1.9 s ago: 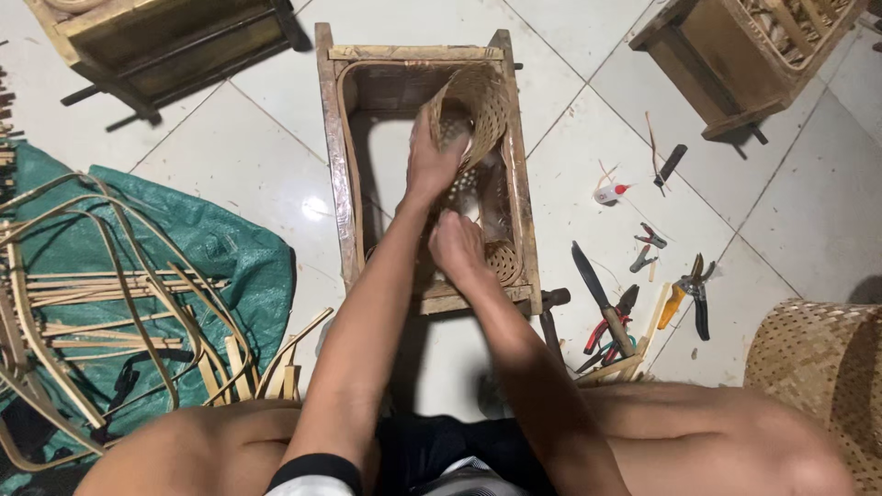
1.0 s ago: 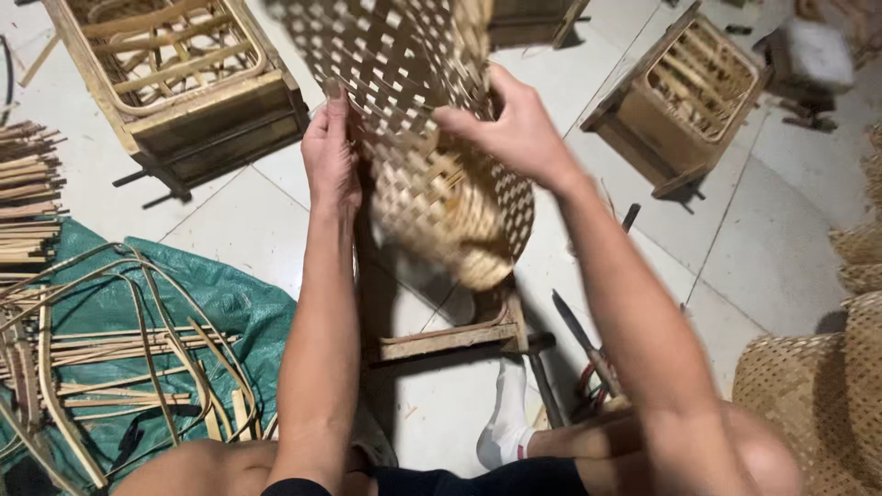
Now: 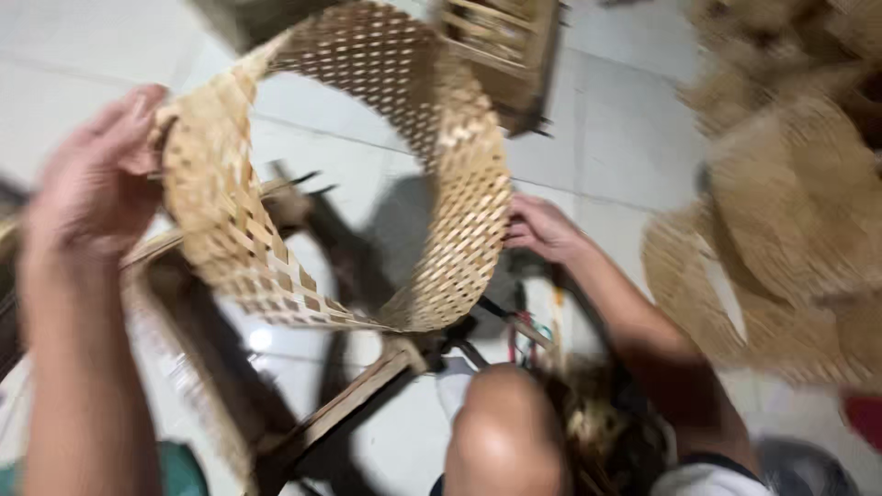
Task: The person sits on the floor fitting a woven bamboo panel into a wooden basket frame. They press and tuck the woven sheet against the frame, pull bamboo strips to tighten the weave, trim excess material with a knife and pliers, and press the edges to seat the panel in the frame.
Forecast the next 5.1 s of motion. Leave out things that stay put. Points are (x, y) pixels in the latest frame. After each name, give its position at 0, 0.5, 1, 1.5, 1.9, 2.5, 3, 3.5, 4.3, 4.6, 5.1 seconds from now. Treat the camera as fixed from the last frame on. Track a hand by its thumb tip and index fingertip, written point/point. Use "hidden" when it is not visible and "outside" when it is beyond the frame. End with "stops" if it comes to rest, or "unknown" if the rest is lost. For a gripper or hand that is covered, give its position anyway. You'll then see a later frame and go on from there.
woven bamboo ring: (345, 165) (531, 150) (677, 104) (642, 81) stops
woven bamboo ring: (792, 207) (792, 207) (792, 207) (792, 207) (806, 208) (666, 171) (504, 160) (402, 72) (412, 57) (378, 129) (555, 176)
left hand: (146, 105)/(159, 90) outside (475, 99)/(459, 78) (525, 209)/(512, 202) (542, 235)/(527, 233) (562, 132)/(542, 118) (384, 141)/(374, 125) (342, 117)/(298, 60) (351, 120)/(271, 22) (279, 134)/(210, 85) (346, 173)/(338, 141)
right hand: (505, 202)/(490, 202) (606, 244)/(611, 230) (649, 136)/(628, 143) (777, 122)/(789, 114) (754, 210)/(789, 198) (627, 243)/(619, 227) (659, 145)/(649, 143) (570, 2)/(515, 22) outside (494, 59)/(474, 48) (704, 206)/(698, 201)

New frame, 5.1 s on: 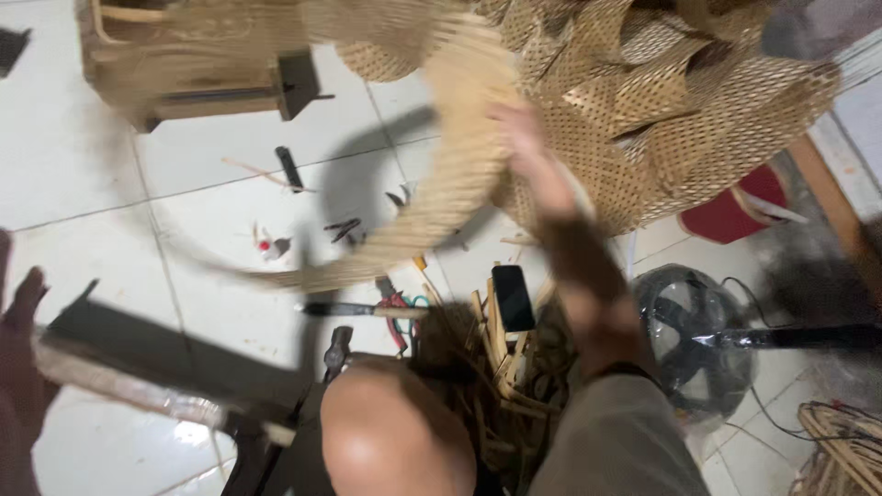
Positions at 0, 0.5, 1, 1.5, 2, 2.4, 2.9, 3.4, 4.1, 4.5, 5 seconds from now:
woven bamboo ring: (345, 145) (627, 149) (601, 132) (601, 132) (601, 132) (601, 132) (601, 132) hidden hidden hidden hidden
left hand: (32, 299)/(3, 261) (260, 178)/(244, 150) (332, 210)/(319, 202) (336, 215)/(325, 202) (348, 246)/(350, 217) (359, 246)/(348, 220) (347, 181)/(347, 171) outside outside outside outside
right hand: (491, 110)/(486, 106) (731, 165)/(776, 176) (514, 113)/(515, 105) (426, 249)/(436, 221) (571, 18)/outside outside outside outside outside outside outside

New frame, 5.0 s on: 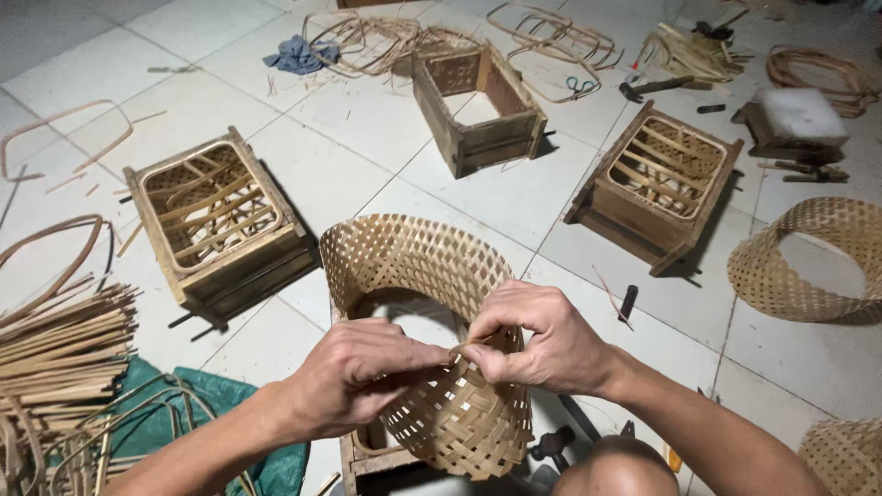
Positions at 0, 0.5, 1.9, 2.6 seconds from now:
woven bamboo ring: (427, 338) (377, 360) (343, 263) (405, 247)
left hand: (424, 383)/(444, 365) (376, 411)/(387, 393) (213, 263)/(239, 259) (358, 255)/(370, 226)
right hand: (477, 356)/(476, 351) (442, 385)/(417, 340) (431, 260)/(431, 232) (406, 256)/(435, 221)

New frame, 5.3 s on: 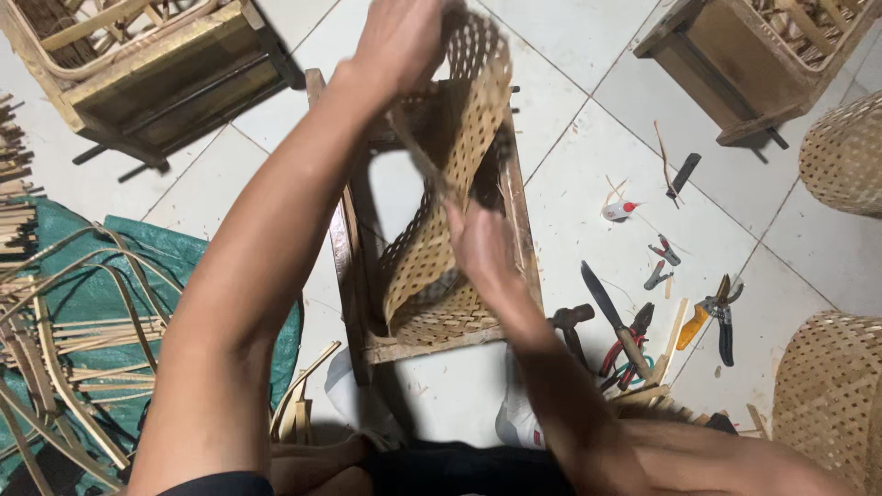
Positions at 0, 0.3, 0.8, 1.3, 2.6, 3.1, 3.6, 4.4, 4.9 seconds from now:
woven bamboo ring: (444, 200) (445, 224) (443, 237) (432, 234) (429, 218) (426, 216) stops
left hand: (429, 24)/(450, 20) (421, 97)/(439, 94) (413, 145)/(436, 138) (403, 138)/(419, 127) (416, 331)/(417, 332) (418, 333)/(417, 344) (413, 331)/(406, 340) (382, 353)/(411, 315) (357, 158)/(310, 123)
right hand: (453, 204)/(455, 225) (443, 240)/(448, 264) (442, 250)/(447, 274) (444, 228)/(448, 238) (440, 206)/(442, 218) (472, 233)/(493, 246) (483, 247)/(489, 236) (523, 331)/(505, 315) (398, 244)/(405, 204)

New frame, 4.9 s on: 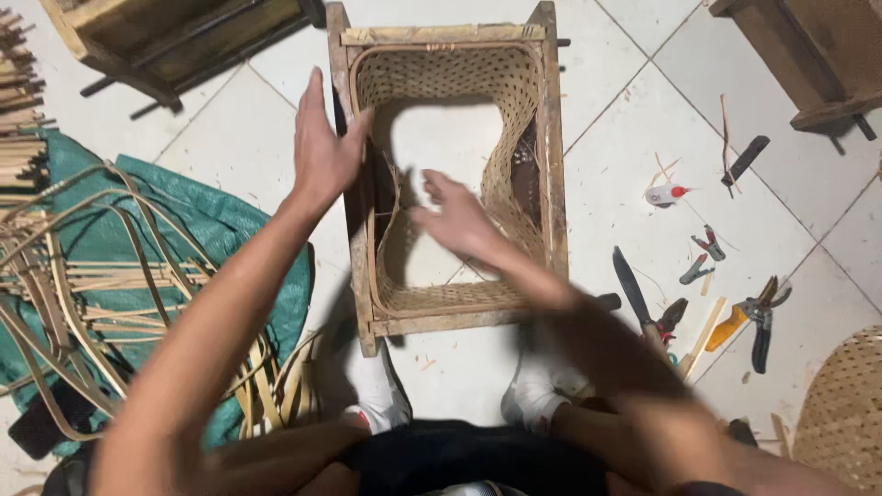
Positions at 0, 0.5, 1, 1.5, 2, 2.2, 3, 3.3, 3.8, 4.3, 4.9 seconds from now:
woven bamboo ring: (448, 179) (452, 187) (459, 187) (453, 190) (453, 191) (453, 192) (458, 187) (464, 195) (465, 193) (469, 191) (452, 180)
left hand: (376, 114)/(325, 69) (366, 80)/(321, 46) (411, 62)/outside (387, 71)/(324, 7) (376, 85)/(312, 21) (373, 85)/(319, 26) (459, 108)/(454, 102) (505, 151)/(500, 149) (520, 152)/(511, 144) (544, 143)/(527, 127) (398, 141)/(317, 118)
right hand: (414, 214)/(425, 170) (371, 209)/(383, 187) (476, 191)/(476, 168) (380, 185)/(391, 159) (385, 181)/(377, 159) (387, 182)/(377, 166) (531, 88)/(585, 40) (536, 70)/(558, 52) (539, 116)/(546, 121) (535, 129)/(553, 121) (449, 156)/(454, 149)

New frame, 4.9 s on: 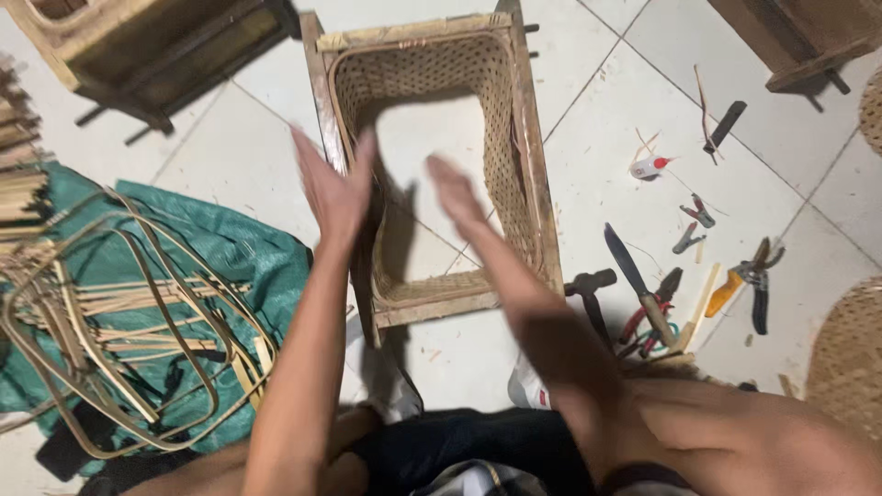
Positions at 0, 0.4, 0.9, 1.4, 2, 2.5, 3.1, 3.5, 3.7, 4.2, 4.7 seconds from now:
woven bamboo ring: (434, 172) (422, 182) (422, 186) (425, 187) (439, 168) (433, 161) (458, 170) (441, 167) (434, 172) (428, 139) (426, 164)
rectangular wooden basket frame: (434, 172) (434, 172) (434, 172) (434, 172) (434, 172) (434, 172) (434, 172) (434, 172) (429, 171) (418, 134) (424, 163)
left hand: (377, 139)/(298, 123) (351, 196)/(317, 188) (352, 204)/(321, 200) (356, 207)/(326, 203) (372, 220)/(332, 199) (419, 181)/(371, 147) (520, 147)/(514, 137) (496, 147)/(492, 131) (370, 151)/(386, 128) (365, 208)/(381, 191) (385, 284)/(404, 238)
right hand: (429, 149)/(434, 143) (344, 167)/(330, 161) (369, 162)/(364, 152) (354, 143)/(357, 139) (362, 173)/(355, 183) (490, 122)/(552, 67) (540, 143)/(549, 129) (526, 136)/(550, 121) (524, 182)/(543, 153) (517, 101)/(513, 74) (487, 267)/(473, 195)

